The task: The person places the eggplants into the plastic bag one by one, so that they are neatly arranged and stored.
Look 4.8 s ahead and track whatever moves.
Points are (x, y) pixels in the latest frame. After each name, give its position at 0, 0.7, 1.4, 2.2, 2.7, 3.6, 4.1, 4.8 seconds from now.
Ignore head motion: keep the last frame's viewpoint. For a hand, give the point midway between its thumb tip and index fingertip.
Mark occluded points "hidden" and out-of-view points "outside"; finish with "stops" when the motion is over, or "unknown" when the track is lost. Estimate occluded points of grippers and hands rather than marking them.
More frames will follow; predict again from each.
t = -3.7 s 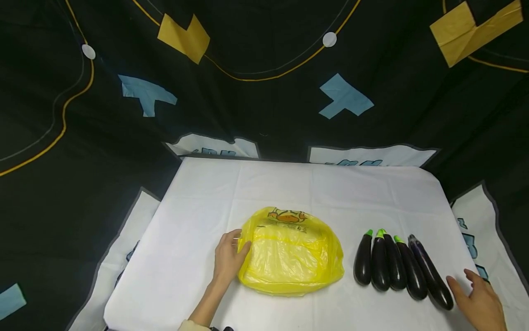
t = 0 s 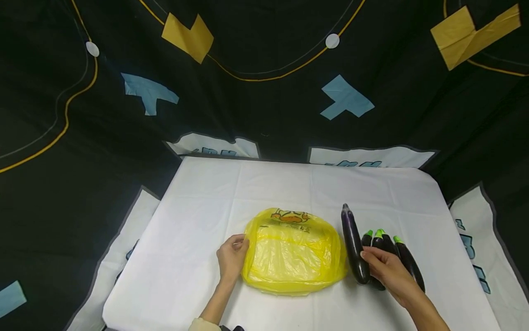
long purple eggplant with dark stem: (354, 244) (307, 245) (279, 248) (262, 254) stops
right hand: (353, 248) (305, 249) (273, 256) (257, 261) (260, 258) (260, 258) (262, 257) (265, 257)

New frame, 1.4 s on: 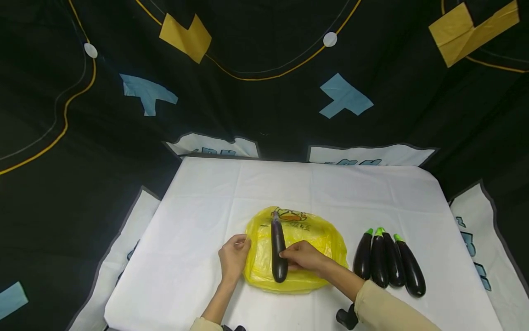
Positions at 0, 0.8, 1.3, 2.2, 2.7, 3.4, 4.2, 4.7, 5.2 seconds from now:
long purple eggplant with dark stem: (279, 247) (262, 253) stops
right hand: (273, 256) (258, 261) (261, 257) (260, 257) (262, 257) (265, 256) (275, 257) (311, 257) (385, 257)

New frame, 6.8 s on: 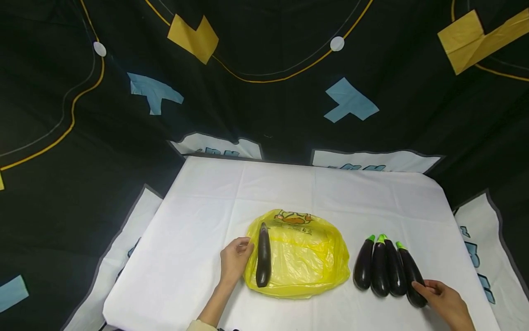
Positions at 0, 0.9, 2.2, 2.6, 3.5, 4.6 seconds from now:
dark eggplant with green stem: (412, 275) (413, 275) (413, 275) (413, 275) (415, 274) (383, 259)
right hand: (412, 282) (412, 283) (412, 283) (412, 283) (417, 283) (386, 264)

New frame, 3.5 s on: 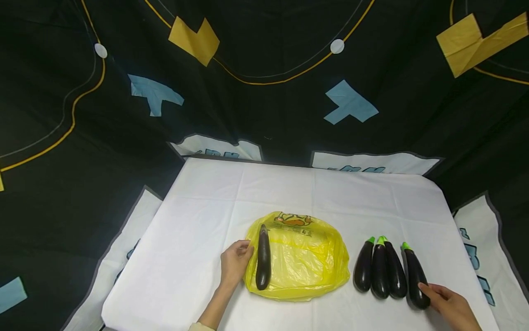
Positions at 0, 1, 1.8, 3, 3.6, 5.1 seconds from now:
dark eggplant with green stem: (416, 276) (384, 261) (352, 254) (287, 257) (278, 261) (275, 261)
right hand: (417, 285) (386, 266) (351, 258) (285, 262) (279, 272) (271, 270)

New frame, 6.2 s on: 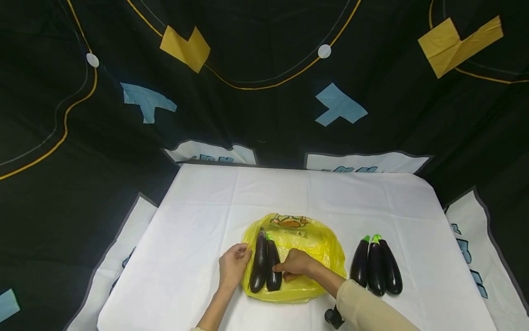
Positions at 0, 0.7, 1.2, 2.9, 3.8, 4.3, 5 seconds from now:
dark eggplant with green stem: (390, 266) (390, 266) (390, 266) (389, 265) (391, 264) (394, 264) (401, 263)
right hand: (272, 272) (283, 262) (303, 251) (388, 272) (389, 272) (392, 272) (399, 272)

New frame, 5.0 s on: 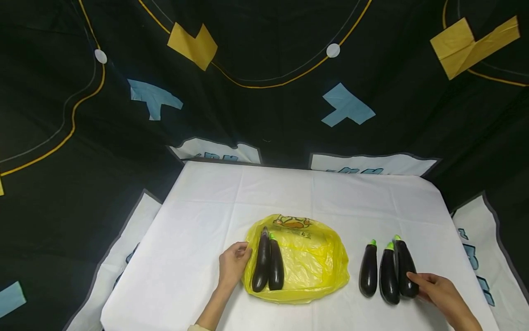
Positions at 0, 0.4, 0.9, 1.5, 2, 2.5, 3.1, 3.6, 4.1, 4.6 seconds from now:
dark eggplant with green stem: (406, 267) (406, 266) (411, 266) (412, 264) (405, 262) (391, 257) (362, 249) (337, 247) (316, 250) (298, 254)
right hand: (403, 276) (405, 275) (408, 275) (410, 274) (403, 271) (388, 264) (360, 257) (335, 255) (315, 257) (297, 263)

